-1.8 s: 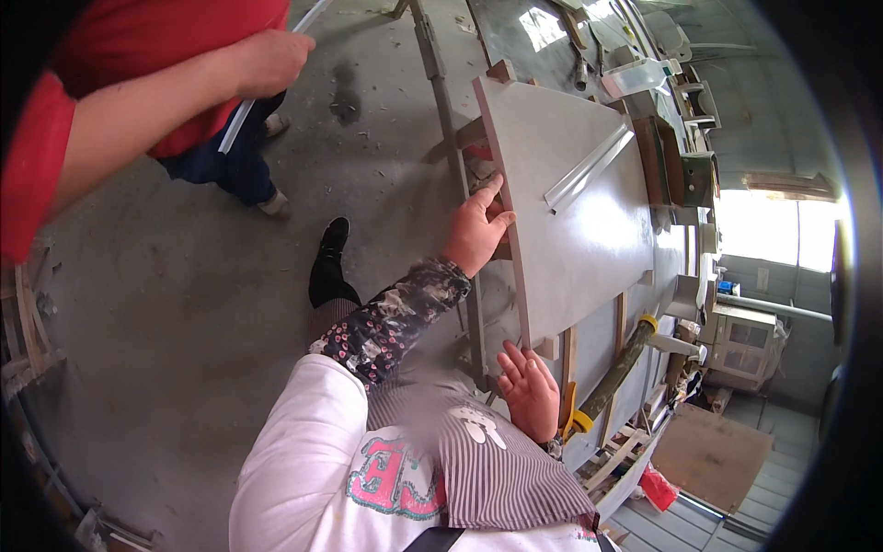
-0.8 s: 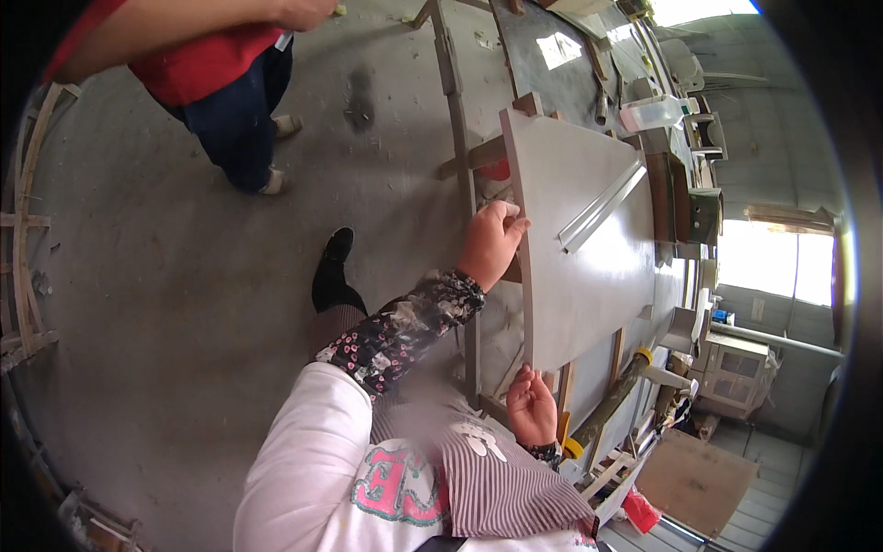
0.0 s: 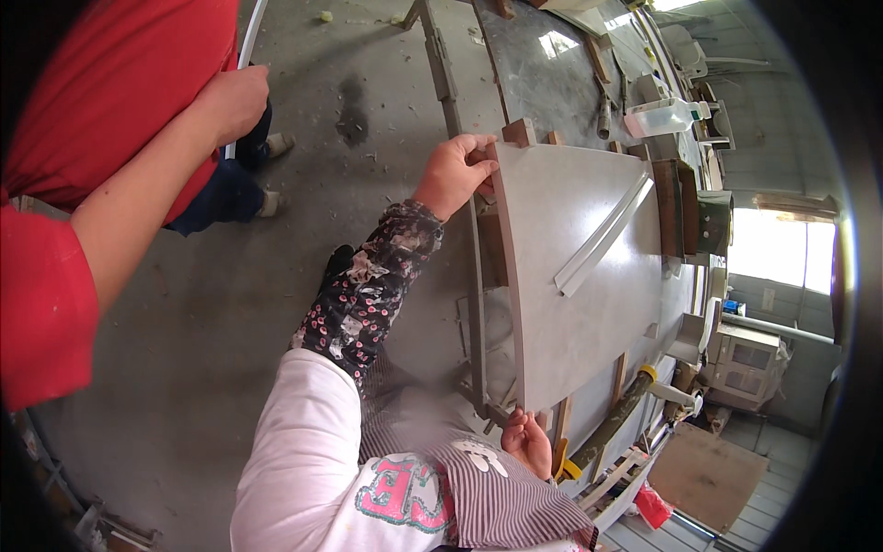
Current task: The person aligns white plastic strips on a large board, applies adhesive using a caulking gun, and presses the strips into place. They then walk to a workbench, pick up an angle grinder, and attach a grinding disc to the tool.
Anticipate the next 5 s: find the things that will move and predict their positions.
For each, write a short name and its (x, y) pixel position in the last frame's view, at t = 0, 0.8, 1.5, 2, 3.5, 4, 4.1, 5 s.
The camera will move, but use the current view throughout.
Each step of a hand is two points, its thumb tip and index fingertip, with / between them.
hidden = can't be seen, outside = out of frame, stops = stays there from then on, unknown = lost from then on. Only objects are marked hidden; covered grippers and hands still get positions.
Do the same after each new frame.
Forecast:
white plastic strip: (512, 280) (511, 278) (511, 279) (494, 299) (465, 281) (474, 290) (479, 294) (589, 309)
left hand: (496, 163)/(497, 143) (494, 160)/(491, 147) (508, 174)/(497, 176) (484, 168)/(478, 169) (440, 125)/(439, 135) (447, 153)/(445, 155) (449, 163)/(447, 162) (599, 284)/(599, 284)
right hand: (531, 414)/(524, 413) (532, 413)/(522, 412) (531, 413)/(525, 413) (517, 429)/(509, 417) (486, 393)/(464, 383) (496, 395)/(480, 385) (495, 397)/(481, 388) (484, 412)/(466, 404)

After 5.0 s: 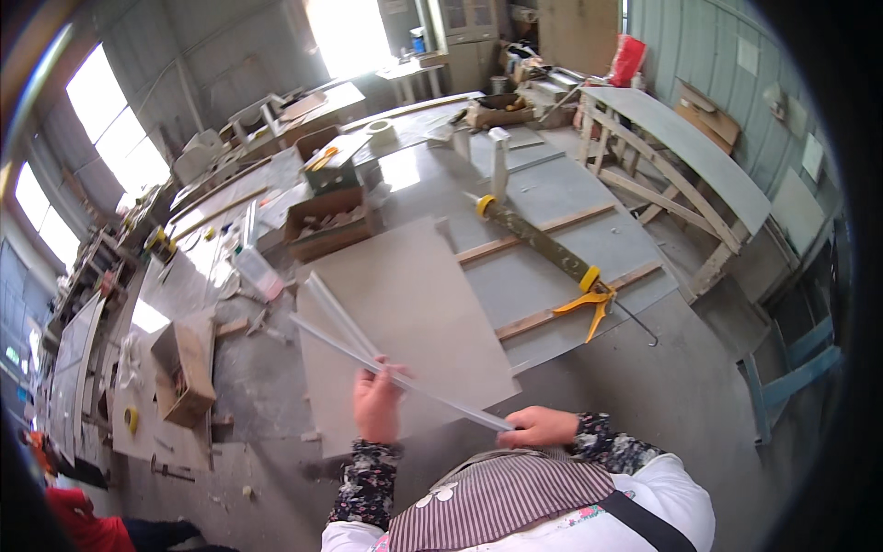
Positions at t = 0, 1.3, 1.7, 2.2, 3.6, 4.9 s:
white plastic strip: (400, 381) (395, 333) (411, 314) (411, 314) (429, 331) (419, 357)
white plastic strip: (531, 164) hidden (535, 147) (427, 371) (472, 507) (453, 510)
left hand: (382, 370)/(385, 363) (412, 396)/(401, 390) (486, 343)/(479, 331) (473, 460)/(471, 445) outside outside
right hand: (501, 441)/(505, 442) (548, 170)/(548, 171) (538, 159)/(529, 164) (429, 360)/(416, 369) (450, 372)/(436, 386) (437, 407)/(424, 421)

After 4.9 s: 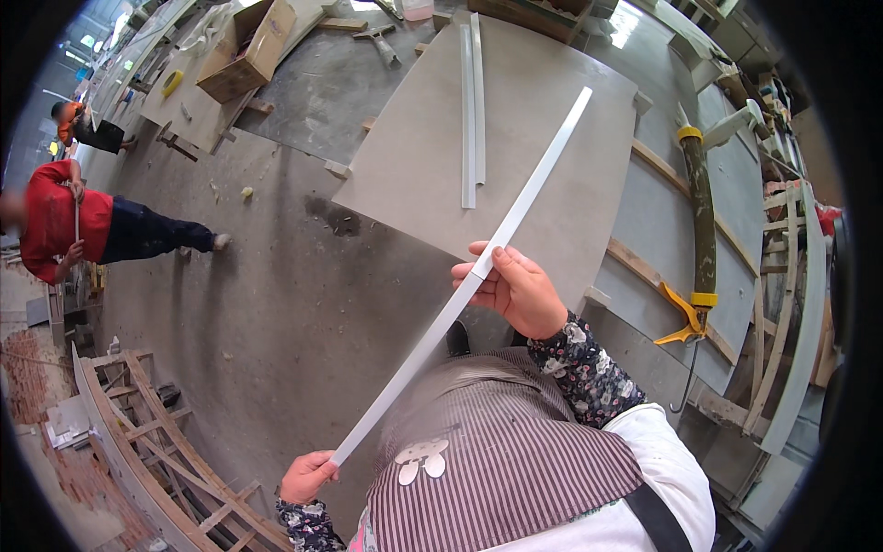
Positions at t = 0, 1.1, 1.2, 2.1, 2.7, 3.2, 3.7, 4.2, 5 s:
white plastic strip: (534, 182) (538, 176) (537, 176) (536, 177) (560, 163) (568, 146) (563, 154) stops
white plastic strip: (411, 366) (415, 359) (415, 359) (414, 360) (414, 357) (399, 315) (496, 328) (476, 322) (454, 237)
left hand: (334, 464)/(342, 456) (340, 464)/(349, 458) (340, 464)/(350, 458) (341, 467)/(351, 459) (346, 459)/(356, 451) (344, 431)/(357, 421) (400, 385)/(408, 372) (428, 308)/(428, 301) (433, 215)/(438, 218)
right hand: (500, 249)/(471, 249) (501, 246)/(474, 248) (501, 246)/(475, 247) (500, 244)/(474, 246) (529, 229)/(513, 227) (520, 257)/(529, 220) (524, 309)/(507, 303) (557, 339)/(549, 331) (567, 294)/(559, 293)

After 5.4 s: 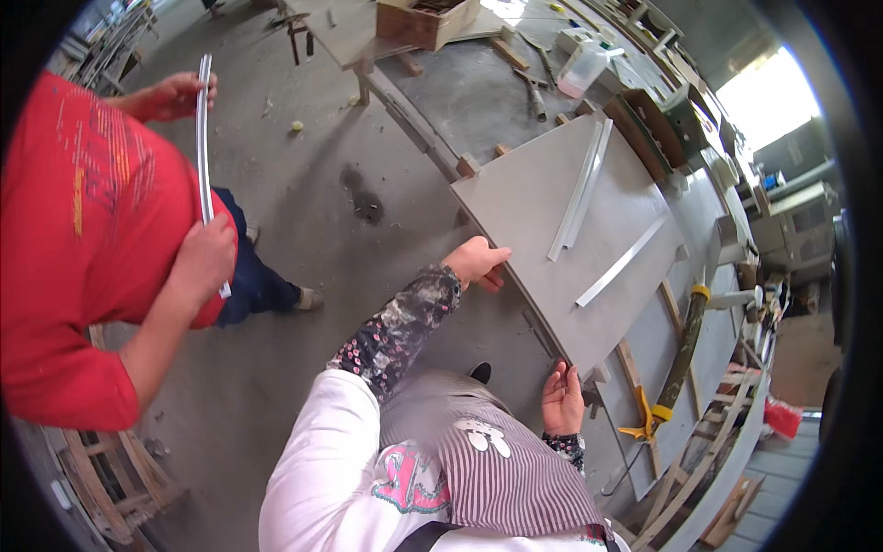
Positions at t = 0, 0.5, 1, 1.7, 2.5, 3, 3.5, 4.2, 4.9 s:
white plastic strip: (513, 279) (528, 275) (532, 276) (531, 277) (531, 283) (524, 293) (510, 286) (510, 291) (514, 296)
left hand: (508, 251)/(500, 257) (493, 232)/(468, 203) (495, 232)/(460, 183) (486, 222)/(458, 188) (495, 233)/(491, 230) (540, 299)/(536, 303) (529, 294)/(523, 297) (502, 261)/(492, 260) (443, 202)/(439, 199)
right hand: (577, 370)/(569, 365) (595, 378)/(584, 371) (596, 392)/(590, 376) (597, 393)/(587, 378) (587, 399)/(583, 378) (592, 397)/(583, 383) (583, 378)/(573, 377) (575, 378)/(570, 377) (574, 386)/(573, 387)

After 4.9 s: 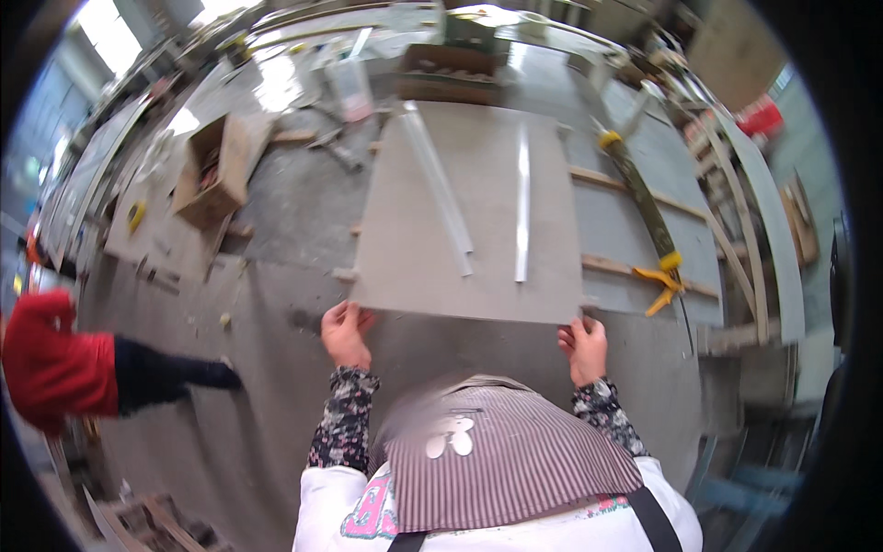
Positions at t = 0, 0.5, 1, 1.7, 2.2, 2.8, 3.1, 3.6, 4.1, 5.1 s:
white plastic strip: (462, 317) (468, 313) (474, 339) (527, 253) (541, 242) (537, 249) (537, 249) (537, 249) (537, 249) (540, 214)
yellow and olive caulking gun: (644, 201) (644, 201) (644, 201) (644, 201) (644, 201) (641, 197) (661, 207) (654, 249) (644, 292) (721, 259)
left hand: (352, 303)/(348, 301) (345, 301)/(341, 300) (342, 337)/(336, 325) (448, 344)/(445, 340) (505, 338)/(497, 338) (548, 372)/(551, 380) (592, 346)/(586, 340) (630, 234)/(629, 227) (621, 274)/(627, 264) (526, 278)/(518, 280)
right hand: (576, 320)/(578, 317) (568, 318)/(571, 314) (589, 340)/(589, 336) (623, 289)/(618, 280) (671, 278)/(666, 270) (636, 243)/(639, 230) (659, 251)/(654, 243) (705, 299)/(714, 269) (665, 357)/(660, 330) (702, 394)/(710, 363)

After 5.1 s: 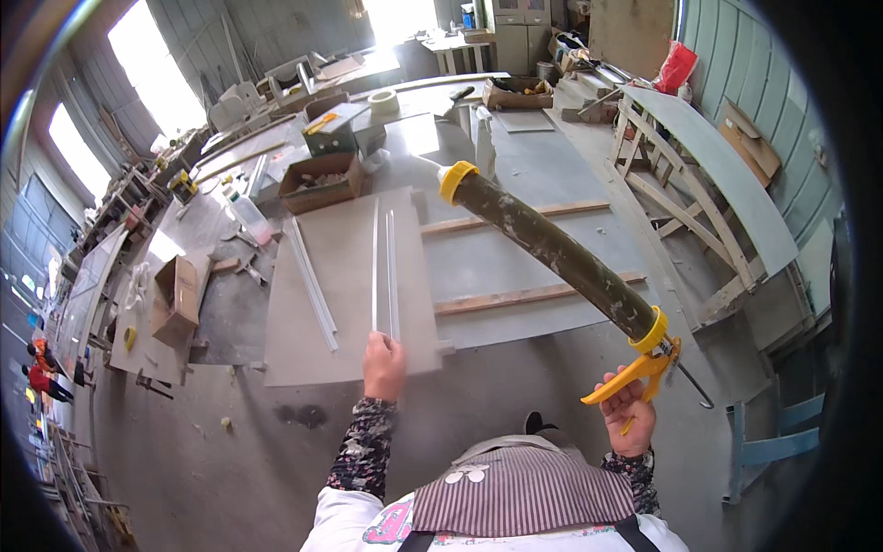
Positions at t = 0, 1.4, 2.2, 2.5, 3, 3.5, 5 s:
white plastic strip: (392, 283) (521, 341) (522, 339) (522, 340) (519, 342) (510, 327) (300, 247)
yellow and olive caulking gun: (559, 255) (610, 298) (616, 295) (620, 296) (622, 308) (640, 318) (603, 310)
left hand: (396, 341)/(391, 345) (545, 395)/(543, 394) (547, 394)/(545, 391) (546, 393)/(544, 389) (539, 391)/(539, 387) (524, 367)/(528, 364) (330, 270)/(343, 260)
right hand: (625, 404)/(624, 367) (661, 390)/(651, 363) (661, 388)/(654, 370) (665, 378)/(654, 372) (667, 388)/(660, 385) (688, 394)/(681, 389) (710, 354)/(697, 350)

